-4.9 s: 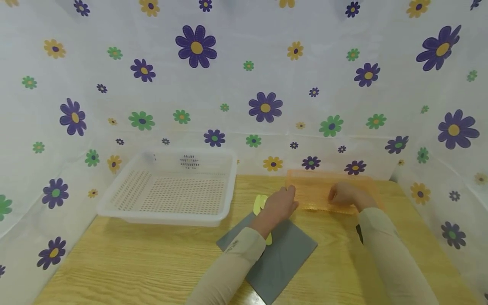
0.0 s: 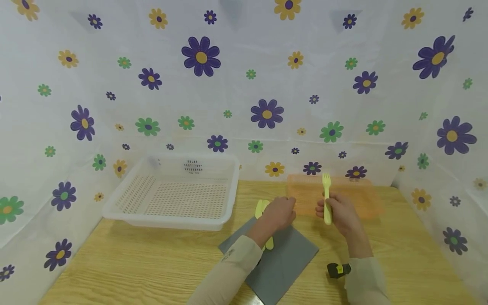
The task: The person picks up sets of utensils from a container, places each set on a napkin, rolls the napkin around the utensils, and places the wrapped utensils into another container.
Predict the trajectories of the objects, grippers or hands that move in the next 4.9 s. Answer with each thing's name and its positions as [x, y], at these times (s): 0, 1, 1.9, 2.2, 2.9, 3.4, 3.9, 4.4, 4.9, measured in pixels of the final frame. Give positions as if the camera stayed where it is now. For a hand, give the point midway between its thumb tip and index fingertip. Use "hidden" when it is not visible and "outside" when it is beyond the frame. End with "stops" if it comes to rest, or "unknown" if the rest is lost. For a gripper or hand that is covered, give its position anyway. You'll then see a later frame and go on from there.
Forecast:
yellow plastic fork: [327, 198] [320, 198] [301, 206] [298, 208] [294, 211] [293, 212] [292, 212] [288, 215] [284, 218]
left hand: [281, 206] [272, 214] [242, 227] [242, 232] [240, 231] stops
right hand: [312, 192] [305, 193] [288, 203] [286, 205] [279, 210] [280, 214] [282, 216] [278, 220] [276, 221]

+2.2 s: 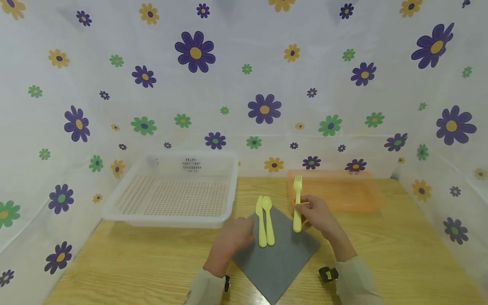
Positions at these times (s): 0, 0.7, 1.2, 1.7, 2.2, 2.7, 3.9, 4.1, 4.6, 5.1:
yellow plastic fork: [297, 203] [294, 206] [293, 207] [292, 208] [288, 211] [284, 214] [282, 215] stops
right hand: [285, 201] [278, 206] [280, 210] [282, 212] [278, 216] [276, 217] [273, 218] stops

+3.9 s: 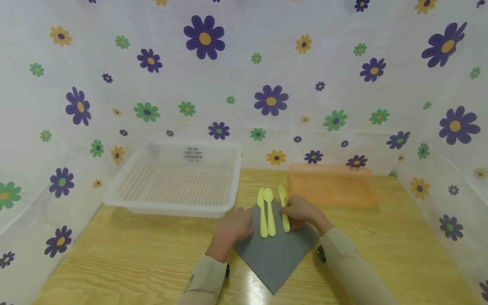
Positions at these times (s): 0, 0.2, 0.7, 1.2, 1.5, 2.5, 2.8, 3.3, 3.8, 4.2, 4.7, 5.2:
right hand: [275, 211] [275, 211] [274, 211] [274, 211] [272, 213] [270, 214] [271, 216] [272, 215] [272, 216] [273, 225] [273, 227] [275, 232]

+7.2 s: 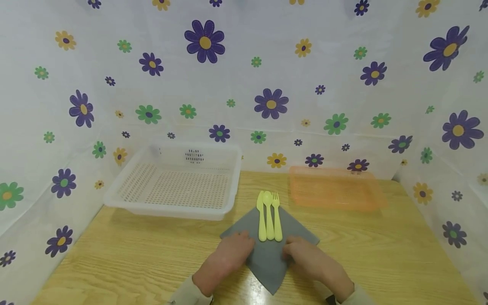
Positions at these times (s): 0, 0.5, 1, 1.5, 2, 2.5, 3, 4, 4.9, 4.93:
gray napkin: [270, 244] [270, 243] [270, 242] [270, 234] [270, 231] stops
left hand: [239, 244] [239, 249] [243, 239] [238, 238] [236, 232] [236, 231] [236, 230] [235, 228] [244, 232] [245, 233]
right hand: [279, 257] [279, 248] [281, 248] [284, 238] [284, 233] [284, 231] [282, 231] [283, 227] [277, 236] [277, 236]

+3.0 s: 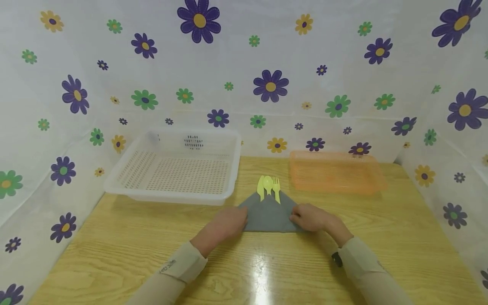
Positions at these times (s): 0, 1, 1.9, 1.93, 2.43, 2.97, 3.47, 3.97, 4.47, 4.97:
left hand: [237, 216] [236, 214] [245, 218] [245, 218] [240, 222] [234, 221] [234, 222] [236, 224] [237, 224] [228, 224]
right hand: [282, 216] [283, 213] [277, 221] [277, 221] [278, 221] [288, 222] [286, 224] [279, 226] [286, 227] [298, 227]

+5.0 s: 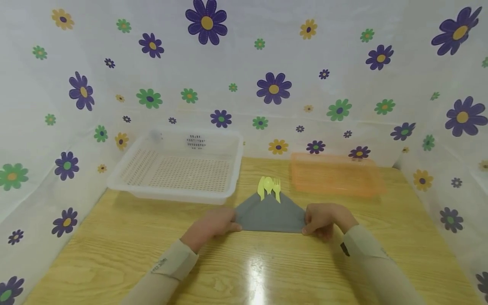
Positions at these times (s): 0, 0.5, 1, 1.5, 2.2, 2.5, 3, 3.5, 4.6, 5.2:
left hand: [229, 224] [222, 225] [223, 225] [265, 226] [270, 230] [269, 229] [269, 225] stops
right hand: [298, 227] [302, 229] [303, 228] [303, 228] [306, 220] [304, 219] [302, 218] [293, 211] [288, 203] [278, 220]

